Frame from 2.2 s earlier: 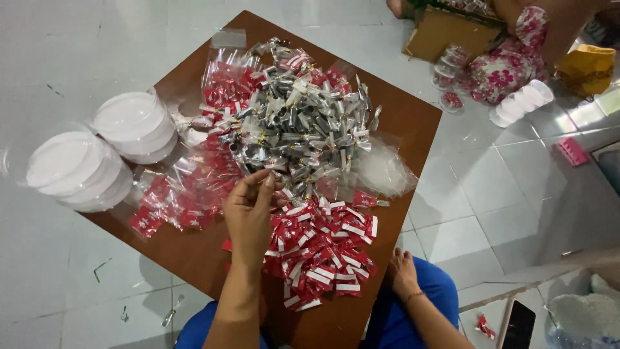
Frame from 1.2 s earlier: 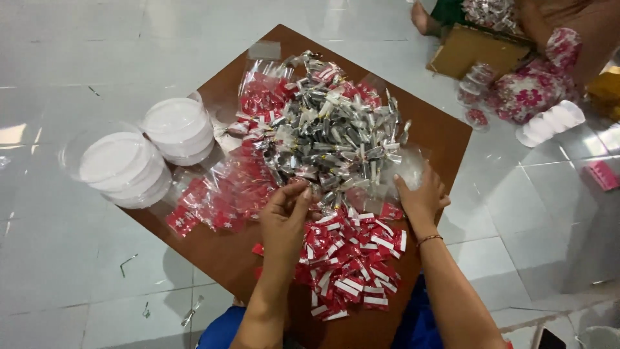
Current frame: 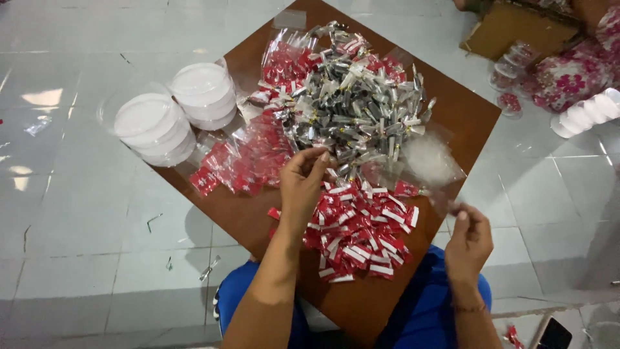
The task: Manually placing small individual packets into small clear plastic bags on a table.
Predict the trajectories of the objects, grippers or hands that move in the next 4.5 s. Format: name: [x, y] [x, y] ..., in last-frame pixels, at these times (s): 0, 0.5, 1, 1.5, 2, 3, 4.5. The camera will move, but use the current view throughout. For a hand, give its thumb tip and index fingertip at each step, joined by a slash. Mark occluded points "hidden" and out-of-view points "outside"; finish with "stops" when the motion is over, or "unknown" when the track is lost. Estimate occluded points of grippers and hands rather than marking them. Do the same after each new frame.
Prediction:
small clear plastic bag: [441, 201] [419, 196] [383, 201] [395, 201] [390, 210] [367, 194] [376, 204]
left hand: [328, 155]/[327, 149] [381, 203]/[367, 164] [368, 191]/[371, 184] [388, 213]/[383, 216] [391, 231]/[385, 194] [351, 183]/[362, 207] [358, 187]/[366, 209]
right hand: [465, 212]/[463, 205] [439, 206]/[441, 196] [405, 203]/[409, 193] [425, 196]/[411, 205] [414, 221]/[411, 225] [378, 203]/[380, 205] [412, 196]/[382, 205]

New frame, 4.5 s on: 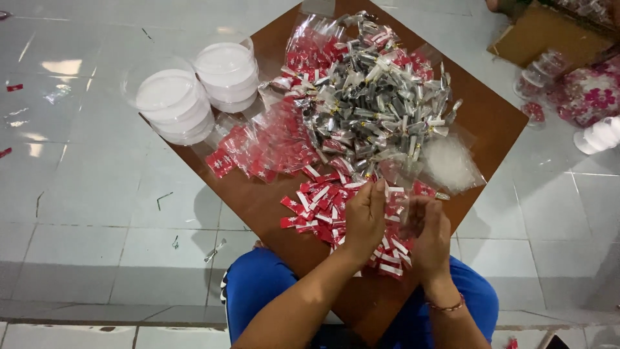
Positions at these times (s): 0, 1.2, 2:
left hand: [378, 185]/[384, 209] [389, 189]/[387, 212] [401, 197]/[398, 221]
right hand: [435, 200]/[402, 207] [432, 199]/[403, 204] [420, 201]/[409, 211]

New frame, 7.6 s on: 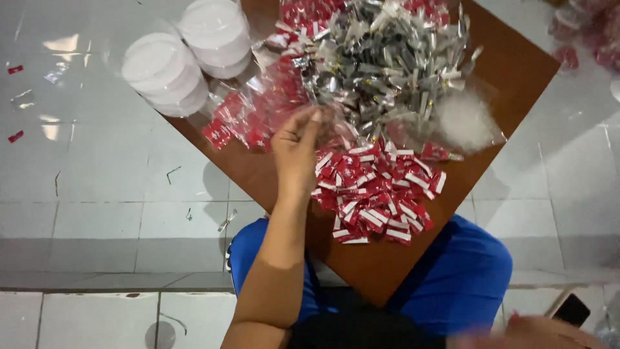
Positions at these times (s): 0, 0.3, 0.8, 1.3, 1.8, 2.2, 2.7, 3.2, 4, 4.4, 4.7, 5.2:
small clear plastic bag: [326, 122] [319, 118] [338, 119] [347, 134] [355, 143] [358, 147] stops
left hand: [317, 116]/[320, 109] [306, 113]/[307, 106] [329, 120]/[333, 111] [339, 134]/[341, 124] [348, 146]/[352, 133] [350, 149]/[354, 135] [350, 149]/[353, 136] [349, 147]/[353, 135] [349, 148]/[352, 135] [350, 148]/[353, 135] [347, 146]/[351, 135] [352, 148]/[356, 137]

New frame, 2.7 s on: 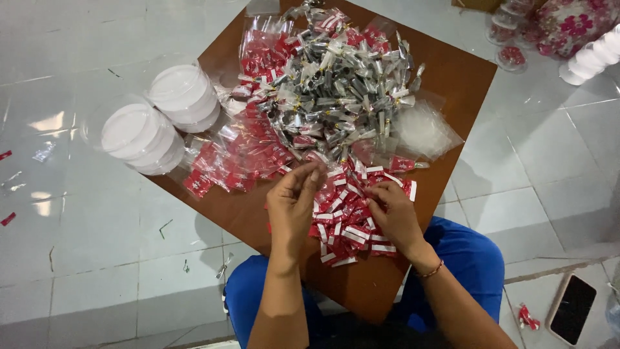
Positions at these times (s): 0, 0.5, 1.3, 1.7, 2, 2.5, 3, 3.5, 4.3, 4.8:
small clear plastic bag: [324, 172] [320, 171] [321, 172] [322, 172] [320, 170] [324, 172] [323, 173] [324, 172] [339, 174] [340, 176]
small red and white packet: hidden hidden hidden hidden hidden [381, 202] [374, 204] [370, 204] [352, 167] [345, 171]
left hand: [315, 176]/[316, 164] [313, 174]/[316, 162] [314, 174]/[316, 162] [314, 175]/[316, 163] [311, 174]/[314, 162] [317, 174]/[319, 163] [316, 175]/[319, 164] [317, 174]/[318, 164] [330, 180]/[329, 166] [338, 186]/[335, 168]
right hand: [367, 200]/[363, 189] [362, 193]/[361, 178] [381, 200]/[374, 194] [372, 202]/[366, 196] [365, 197]/[360, 189] [379, 201]/[376, 196] [365, 206]/[368, 198] [366, 208]/[363, 199] [367, 172]/[366, 160] [362, 172]/[354, 165]

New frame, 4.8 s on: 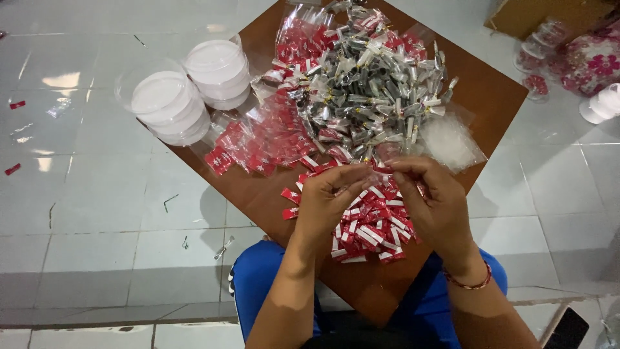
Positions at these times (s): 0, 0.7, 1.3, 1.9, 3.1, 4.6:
small clear plastic bag: [376, 174] [377, 180] [375, 184] [381, 190] [397, 199] [395, 200]
small red and white packet: [383, 170] [381, 177] [376, 180] [382, 189] [398, 199] [395, 200]
left hand: [372, 184]/[371, 166] [377, 189]/[377, 171] [379, 195]/[381, 177] [376, 195]/[382, 181] [395, 210]/[398, 196] [393, 210]/[399, 195]
right hand: [400, 174]/[393, 165] [409, 174]/[391, 168] [393, 178]/[377, 174] [400, 197]/[391, 189] [407, 210]/[406, 202] [400, 210]/[402, 202]

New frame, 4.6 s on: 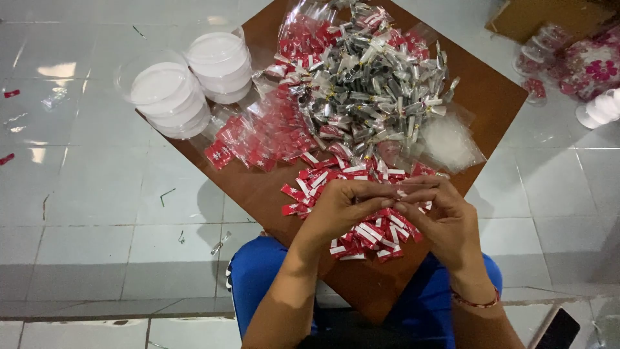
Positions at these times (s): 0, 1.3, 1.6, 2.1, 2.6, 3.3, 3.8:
small clear plastic bag: [393, 196] [354, 163] [355, 162] [348, 156] [337, 144] [325, 104] [316, 75]
small red and white packet: [393, 196] [355, 165] [357, 166] [350, 158] [339, 144] [328, 103] [321, 74]
small red and white packet: hidden hidden [382, 210] [394, 210] [396, 240] [412, 152] [424, 84]
left hand: [392, 205]/[398, 191] [345, 160]/[345, 156] [345, 161]/[346, 154] [339, 157]/[339, 148] [327, 145]/[328, 137] outside [308, 73]/[306, 65]
right hand: [398, 206]/[400, 198] [386, 213]/[385, 202] [378, 214]/[378, 204] [395, 218]/[393, 207] [397, 248]/[390, 235] outside/[418, 3] [431, 85]/[433, 77]

